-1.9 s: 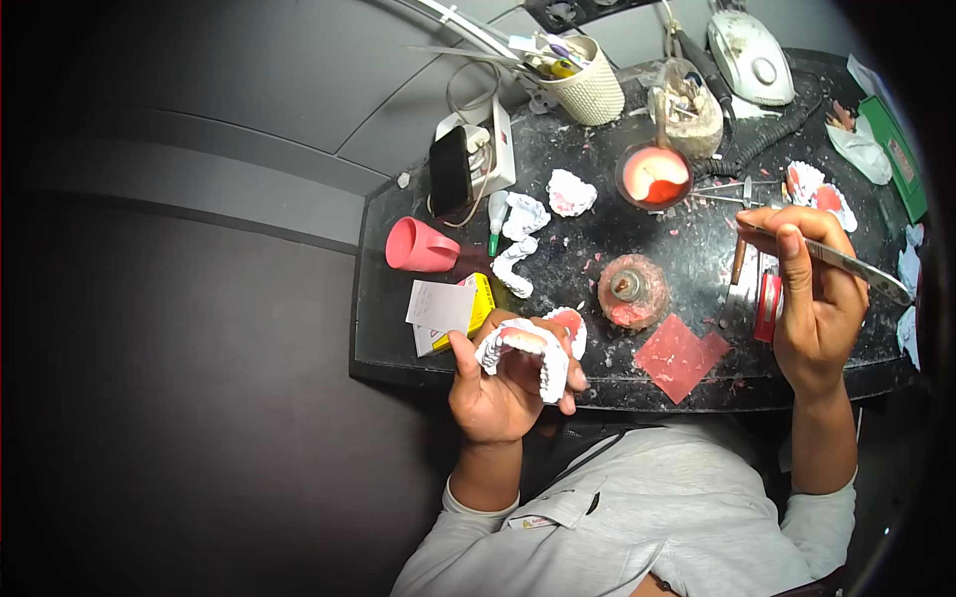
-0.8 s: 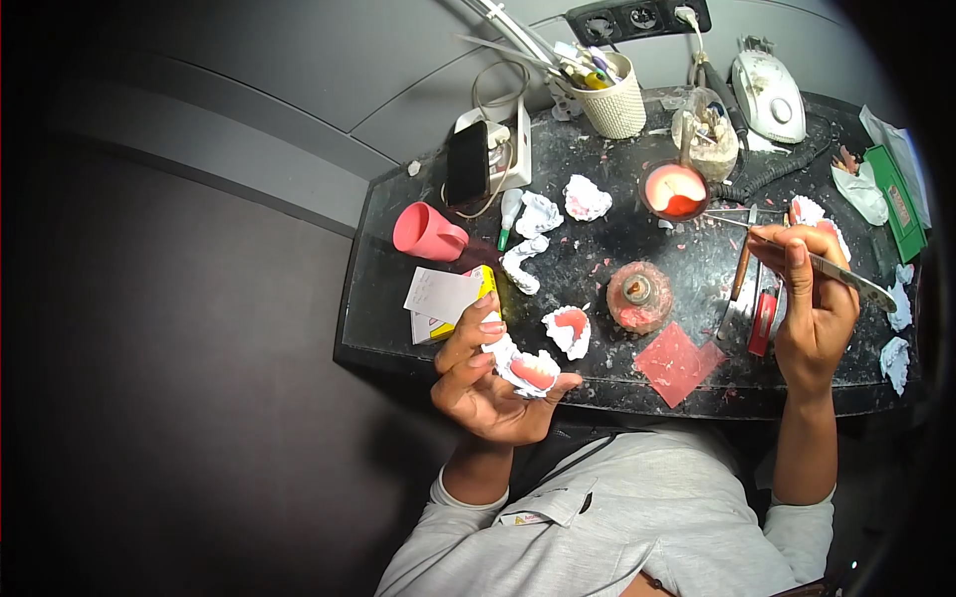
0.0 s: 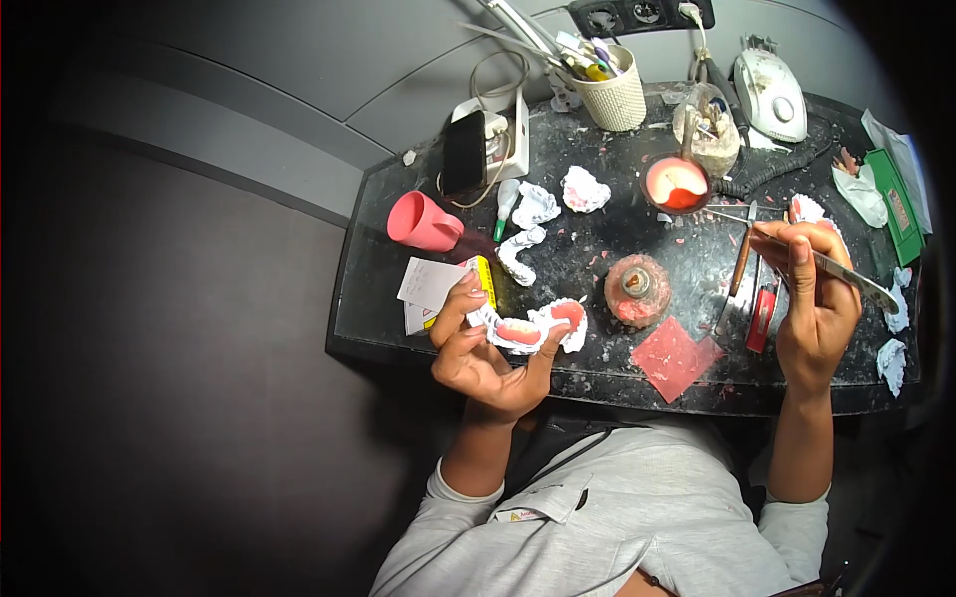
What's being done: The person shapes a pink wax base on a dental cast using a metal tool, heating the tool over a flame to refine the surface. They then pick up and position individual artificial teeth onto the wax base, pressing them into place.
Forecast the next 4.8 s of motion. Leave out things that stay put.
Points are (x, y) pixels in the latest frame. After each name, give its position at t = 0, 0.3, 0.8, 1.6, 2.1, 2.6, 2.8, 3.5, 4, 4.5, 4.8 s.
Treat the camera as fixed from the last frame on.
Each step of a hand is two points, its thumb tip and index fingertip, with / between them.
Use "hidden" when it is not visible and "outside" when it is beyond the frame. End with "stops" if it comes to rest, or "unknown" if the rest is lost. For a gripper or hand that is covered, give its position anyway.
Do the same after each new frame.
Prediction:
horseshoe dental cast with pink wax and teeth: (512, 331) (527, 323) (581, 351) (601, 363) stops
flat-handled metal carving knife: (814, 258) (817, 259) (772, 387) (693, 461) (746, 419) (698, 447) (697, 452) (697, 451) (694, 445) (694, 443) (690, 439)
left hand: (571, 323)/(478, 322) (589, 342)/(490, 314) (592, 377)/(559, 337) (625, 395)/(593, 354) (614, 390)/(585, 356) (621, 386)/(592, 349) stops
right hand: (802, 237)/(780, 233) (800, 237)/(782, 231) (711, 350)/(706, 321) (636, 407)/(626, 383) (699, 418)/(701, 371) (641, 408)/(638, 378) (634, 408)/(628, 383) (638, 401)/(628, 379) stops

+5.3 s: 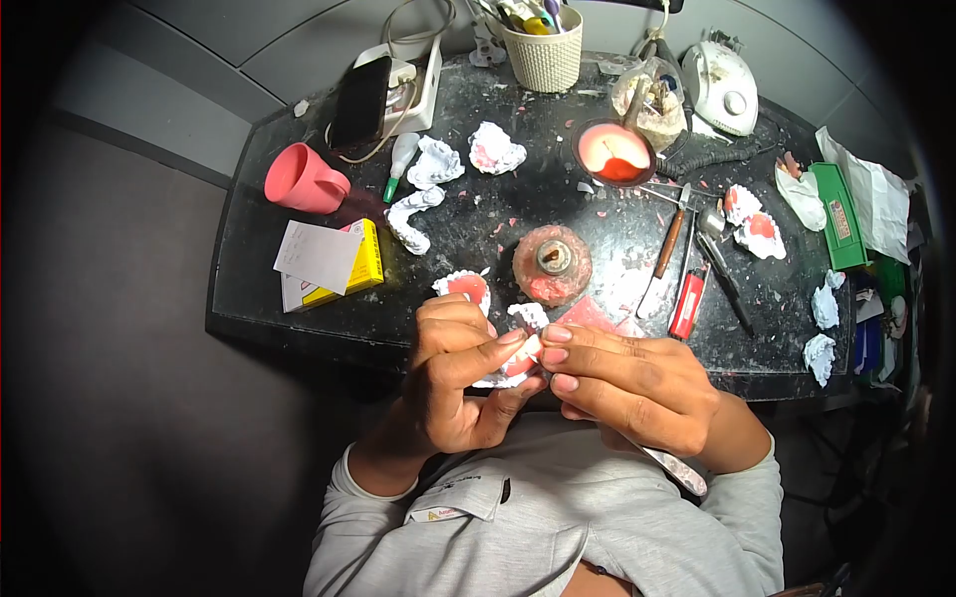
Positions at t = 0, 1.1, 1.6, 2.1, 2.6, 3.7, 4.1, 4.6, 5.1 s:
flat-handled metal carving knife: (639, 446) (646, 456) (643, 448) (711, 416) (633, 444) (645, 449) (652, 446) (669, 433) (662, 397)
left hand: (543, 382)/(515, 337) (540, 396)/(508, 346) (540, 391)/(507, 347) (541, 389)/(507, 349) (537, 390)/(509, 351) (548, 373)/(523, 346) (547, 383)/(523, 348) (543, 388)/(525, 345) (528, 396)/(525, 335)
right hand: (564, 400)/(562, 371) (564, 416)/(564, 385) (566, 406)/(563, 377) (649, 420)/(634, 372) (564, 415)/(562, 386) (560, 408)/(564, 375) (565, 411)/(567, 377) (576, 412)/(579, 376) (571, 391)/(571, 362)

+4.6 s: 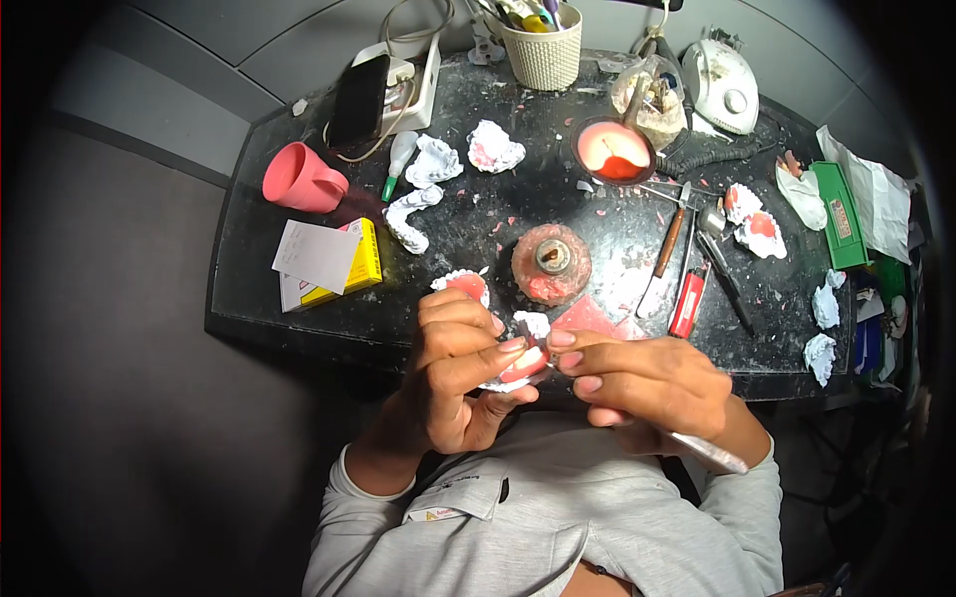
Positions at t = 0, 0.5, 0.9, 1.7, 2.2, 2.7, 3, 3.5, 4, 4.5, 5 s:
horseshoe dental cast with pink wax and teeth: (524, 357) (518, 362) (519, 363) (485, 349) (460, 334) (379, 286) (371, 283) (365, 312) (370, 331) (374, 306) (378, 286)
flat-handled metal carving knife: (669, 434) (662, 398) (662, 396) (709, 355) (765, 336) (772, 342) (775, 345) (774, 344) (775, 345) (776, 347) hidden
left hand: (542, 388)/(524, 345) (527, 397)/(524, 335) (524, 399)/(524, 339) (464, 349)/(485, 300) (440, 337)/(455, 285) (299, 258)/(419, 256) (286, 272)/(412, 250) (248, 322)/(393, 261) (243, 397)/(402, 226) (259, 304)/(406, 227) (275, 285)/(397, 214)
right hand: (575, 413)/(578, 377) (570, 392)/(570, 363) (574, 394)/(570, 365) (650, 373)/(640, 333) (719, 356)/(695, 321) (737, 364)/(706, 315) (739, 366)/(709, 311) (735, 363)/(708, 308) stops

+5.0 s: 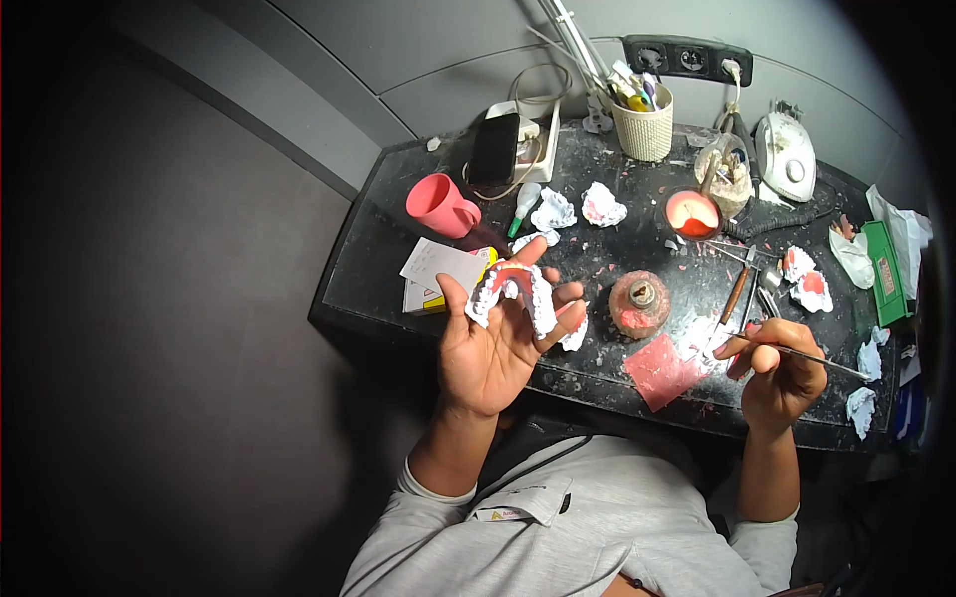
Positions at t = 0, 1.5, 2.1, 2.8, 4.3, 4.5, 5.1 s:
horseshoe dental cast with pink wax and teeth: (512, 290) (498, 312) (507, 278) (503, 299) (529, 275) (534, 276) (537, 281)
flat-handled metal carving knife: hidden (794, 353) (797, 353) (800, 353) (882, 358) (906, 391) (845, 340)
left hand: (432, 272)/(534, 240) (406, 281)/(502, 286) (509, 300)/(488, 229) (548, 318)/(474, 270) (557, 289)/(517, 259) (557, 288)/(522, 262) (558, 292)/(524, 252)

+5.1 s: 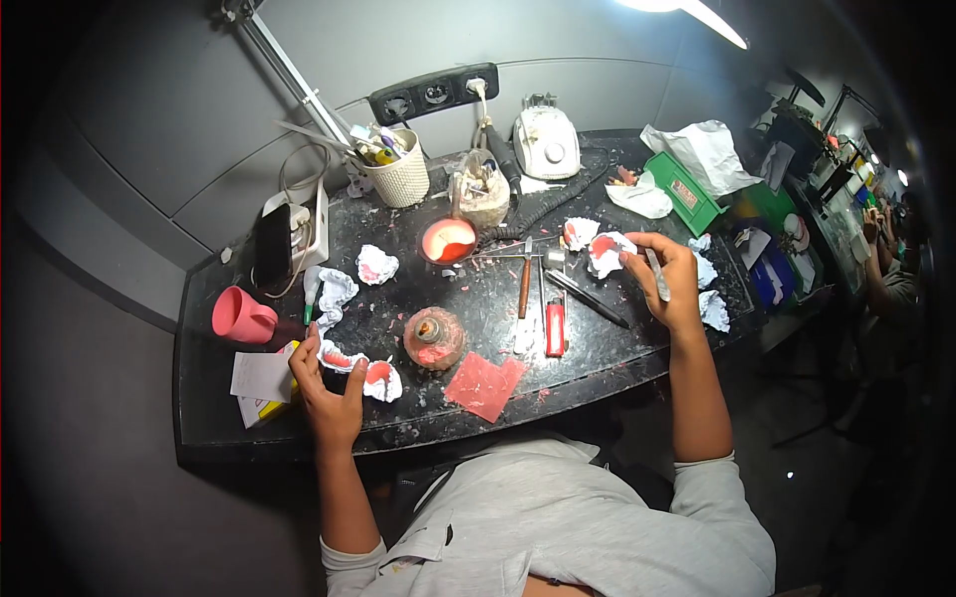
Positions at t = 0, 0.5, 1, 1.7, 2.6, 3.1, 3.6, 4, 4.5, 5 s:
white dental cast with pink wax and teeth: (609, 252) (598, 331) (560, 333) (554, 391) (556, 429) (543, 438) (542, 435) (542, 433) (504, 431) (497, 405)
flat-handled metal carving knife: (656, 269) (656, 319) (600, 324) (579, 350) (567, 383) (552, 392) (551, 389) (551, 389) (565, 378) (570, 365)
right hand: (623, 253)/(627, 240) (607, 313)/(615, 295) (565, 330)/(554, 314) (546, 373)/(515, 355) (543, 424)/(508, 428) (529, 435)/(497, 441) (528, 431)/(496, 436) (528, 431)/(495, 434) (524, 412)/(514, 393) (524, 394)/(531, 377)

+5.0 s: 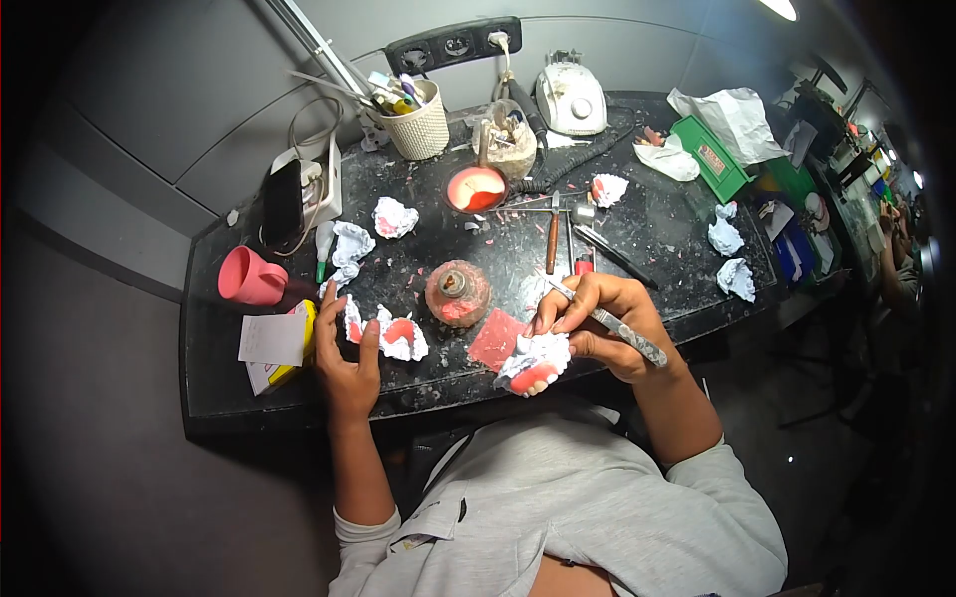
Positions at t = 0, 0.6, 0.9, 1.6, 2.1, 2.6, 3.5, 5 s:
white dental cast with pink wax and teeth: (533, 364) (502, 408) (438, 368) (427, 362) (427, 360) (428, 361) (430, 384) (438, 372)
flat-handled metal carving knife: (612, 322) (549, 358) (586, 331) (517, 382) (527, 411) (528, 416) (545, 406) (547, 387)
left hand: (368, 321)/(346, 300) (515, 421)/(483, 380) (461, 380)/(413, 341) (448, 366)/(411, 346) (446, 364)/(413, 347) (449, 366)/(413, 349) (457, 392)/(428, 372) (455, 386)/(433, 360)
right hand: (563, 353)/(570, 333) (499, 375)/(483, 354) (544, 312)/(508, 284) (469, 372)/(454, 341) (453, 383)/(445, 364) (455, 383)/(447, 364) (465, 388)/(455, 368) (482, 376)/(478, 354)

